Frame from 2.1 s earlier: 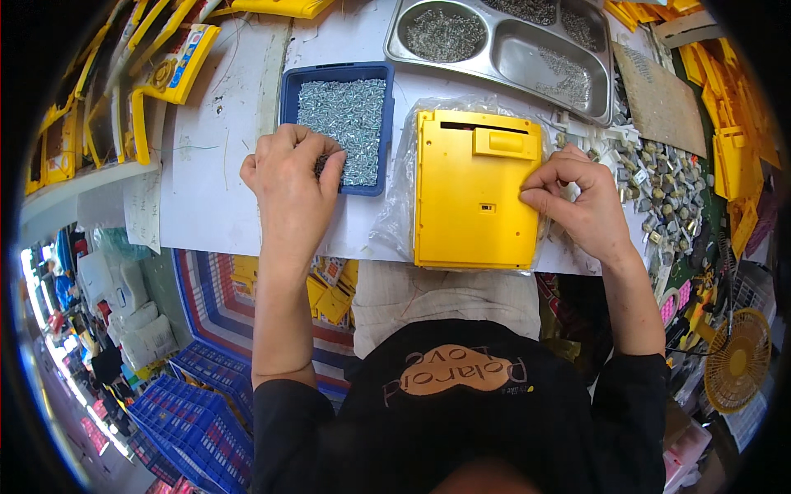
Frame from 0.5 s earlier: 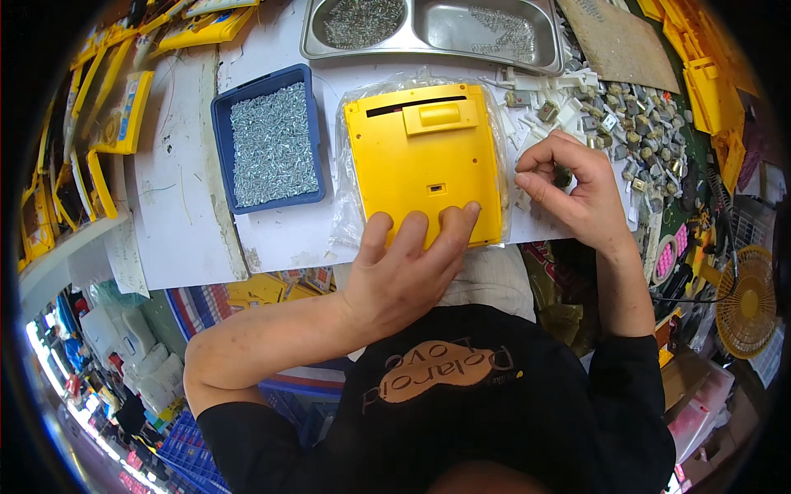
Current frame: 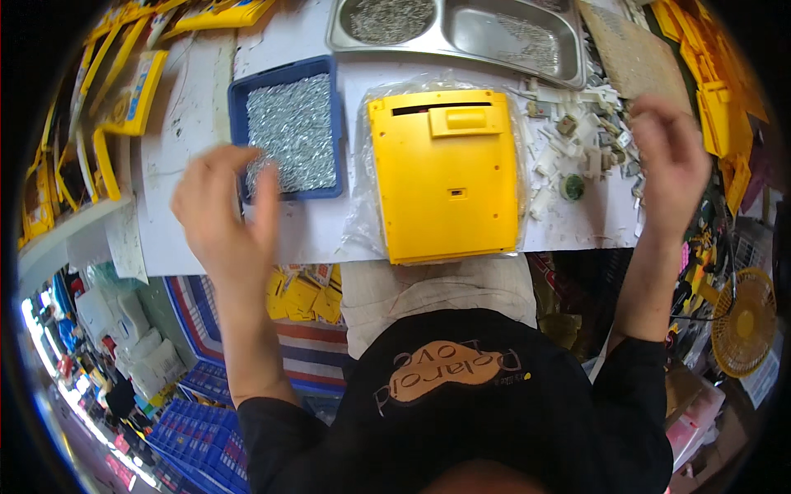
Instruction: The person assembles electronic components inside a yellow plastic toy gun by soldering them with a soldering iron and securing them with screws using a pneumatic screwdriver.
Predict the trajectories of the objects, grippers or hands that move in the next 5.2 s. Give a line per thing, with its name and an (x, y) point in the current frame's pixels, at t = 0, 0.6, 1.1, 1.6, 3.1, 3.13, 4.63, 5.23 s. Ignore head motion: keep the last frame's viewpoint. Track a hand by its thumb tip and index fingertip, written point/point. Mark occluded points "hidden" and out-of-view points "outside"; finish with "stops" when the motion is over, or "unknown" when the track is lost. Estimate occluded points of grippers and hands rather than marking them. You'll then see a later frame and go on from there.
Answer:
gray power screwdriver: hidden outside (716, 236) (708, 268) (640, 326) (636, 323) (684, 193) outside
left hand: (288, 180)/(275, 154) (338, 147)/(331, 141) (448, 213)/(438, 212) (459, 241)/(442, 238) (451, 225)/(428, 226) (452, 224)/(429, 225) (455, 219)/(441, 205) (303, 150)/(295, 148)

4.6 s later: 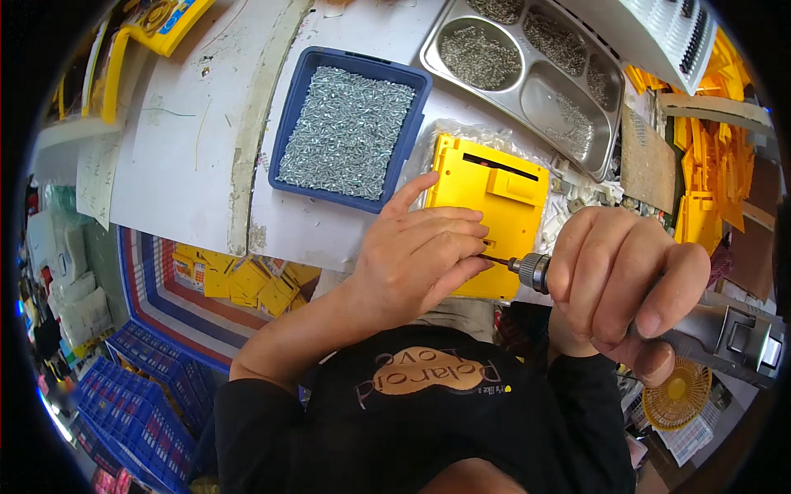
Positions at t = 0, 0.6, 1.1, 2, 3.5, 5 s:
gray power screwdriver: (674, 319) (625, 139) (629, 161) (626, 237) (546, 328) (538, 402)
left hand: (472, 264)/(472, 252) (345, 153)/(338, 148) (351, 158)/(339, 161) (412, 204)/(416, 196) (346, 152)/(339, 145) (411, 309)/(421, 210)
right hand: (636, 401)/(645, 334) (583, 135)/(562, 93) (572, 141)/(559, 132) (603, 248)/(579, 173) (467, 333)/(472, 262) (457, 406)/(464, 349)

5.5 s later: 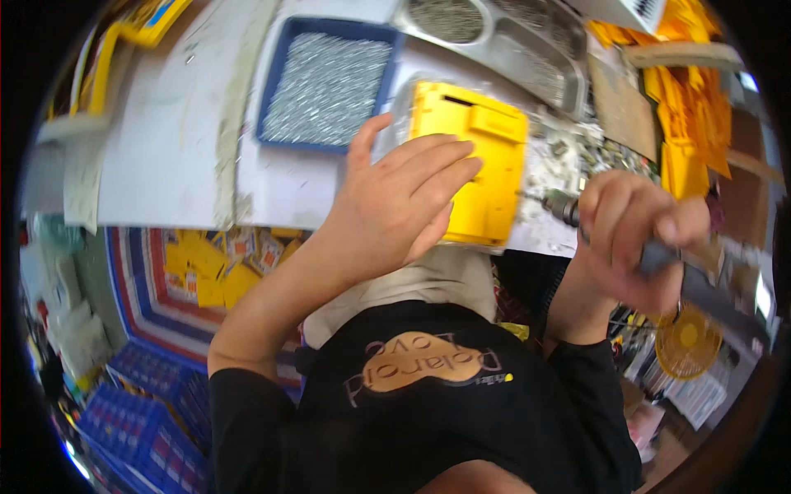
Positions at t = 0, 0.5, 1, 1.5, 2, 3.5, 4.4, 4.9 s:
closed yellow plastic toy case: (465, 164) (465, 164) (457, 176) (223, 324) hidden hidden hidden hidden
gray power screwdriver: (667, 266) (665, 205) (681, 232) (691, 197) (697, 187) (666, 30) stops
left hand: (434, 211)/(474, 166) (435, 212)/(449, 174) (482, 146)/(491, 107) (198, 286)/(189, 275) unknown
right hand: (655, 277)/(668, 229) (642, 186)/(631, 181) (701, 267)/(687, 216) (691, 211)/(671, 165) (686, 190)/(663, 145) (539, 159)/(541, 149) (519, 148)/(519, 122) (510, 141)/(516, 129)

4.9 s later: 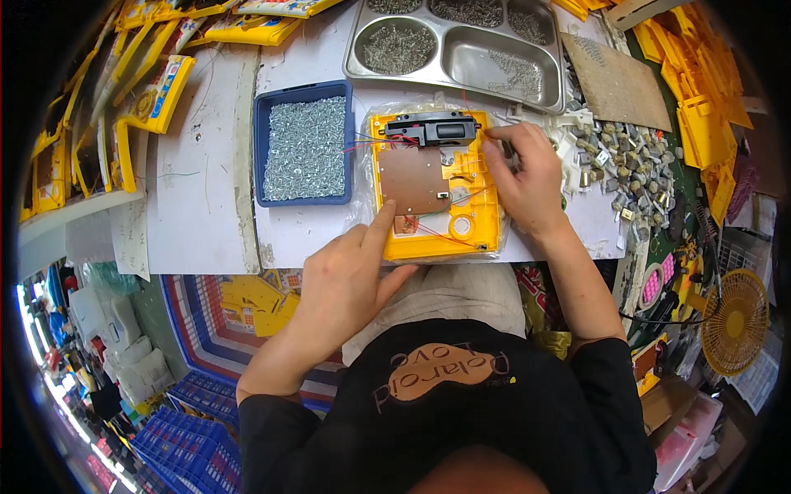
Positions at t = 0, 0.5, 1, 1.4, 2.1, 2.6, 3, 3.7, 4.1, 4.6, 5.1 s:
white plastic trigger piece: hidden hidden hidden hidden hidden hidden hidden hidden (562, 152) (497, 196) (455, 253)
left hand: (407, 267)/(393, 199) (425, 296)/(435, 278) (385, 294)/(384, 284) (387, 270)/(387, 260) (388, 272)/(388, 260) (387, 265)/(390, 251) (387, 267)/(386, 254) (401, 149)/(398, 137) (473, 87)/(470, 80) (442, 181)/(450, 178) (408, 253)/(421, 246)
right hand: (486, 150)/(490, 136) (459, 262)/(450, 232) (404, 267)/(404, 240) (564, 76)/(564, 65) unknown

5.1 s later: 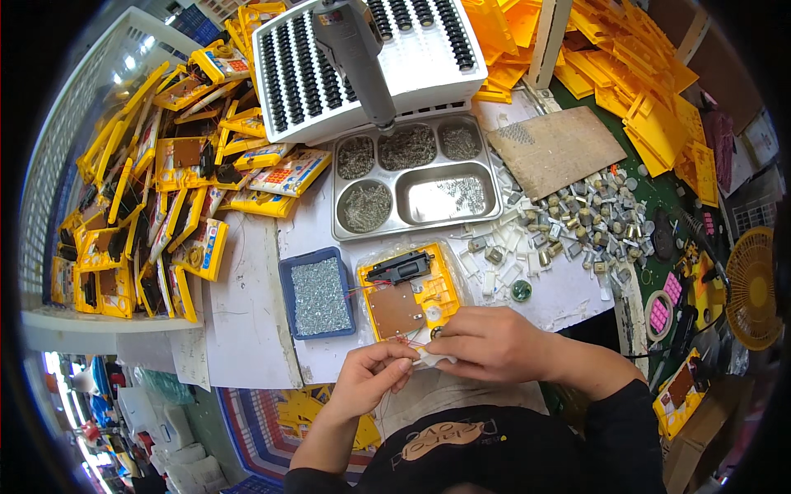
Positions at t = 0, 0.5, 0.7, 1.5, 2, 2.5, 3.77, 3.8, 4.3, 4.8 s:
white plastic trigger piece: (433, 357) (457, 385) (491, 364) (502, 349) (505, 329) (519, 324) (501, 325) (503, 323) (486, 312) (487, 316)
left hand: (402, 363)/(413, 356) (412, 397)/(423, 390) (423, 318)/(419, 311) (433, 290)/(426, 284) (452, 307)/(446, 293) (487, 96)/(455, 62) (378, 127)/(368, 98) (381, 126)/(370, 95) (387, 122)/(377, 84) (397, 104)/(374, 62)
right hand: (444, 366)/(432, 347) (469, 390)/(449, 367) (499, 380)/(478, 350) (508, 360)/(492, 337) (507, 341)/(492, 321) (524, 337)/(505, 316) (506, 332)/(489, 319) (507, 329)/(491, 317) (492, 317)/(479, 308) (493, 323)/(477, 308)

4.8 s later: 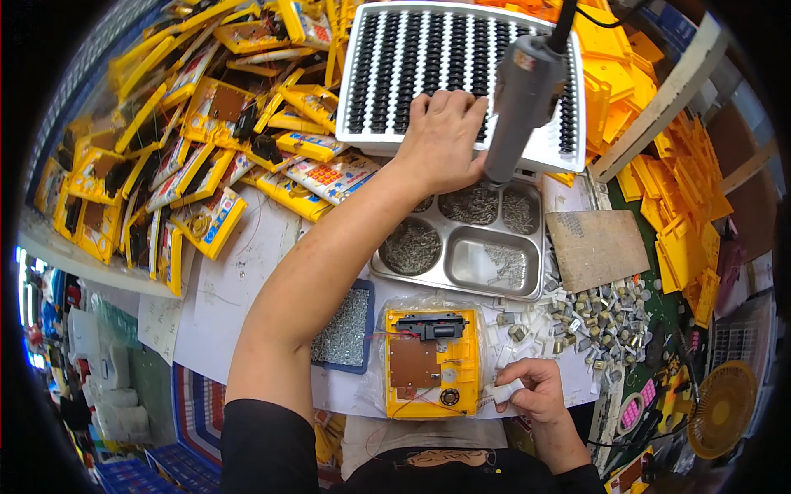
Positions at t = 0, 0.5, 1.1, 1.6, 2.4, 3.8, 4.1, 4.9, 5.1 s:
white plastic trigger piece: (506, 391) (505, 397) (511, 397) (504, 397) (510, 400) (541, 385) (533, 388) (486, 375) (468, 376)
left hand: (484, 153)/(478, 99) (444, 154)/(469, 97) (440, 154)/(466, 97) (447, 152)/(463, 98) (454, 132)/(460, 68) (456, 366)/(453, 366) (459, 366)/(455, 363) (432, 376)/(434, 370) (433, 376)/(433, 369)
right hand: (511, 401)/(496, 381) (509, 405)/(500, 386) (513, 406)/(501, 387) (506, 406)/(491, 388) (510, 410)/(499, 390) (546, 392)/(533, 372) (537, 395)/(526, 374) (493, 387)/(498, 369) (478, 385)/(480, 371)

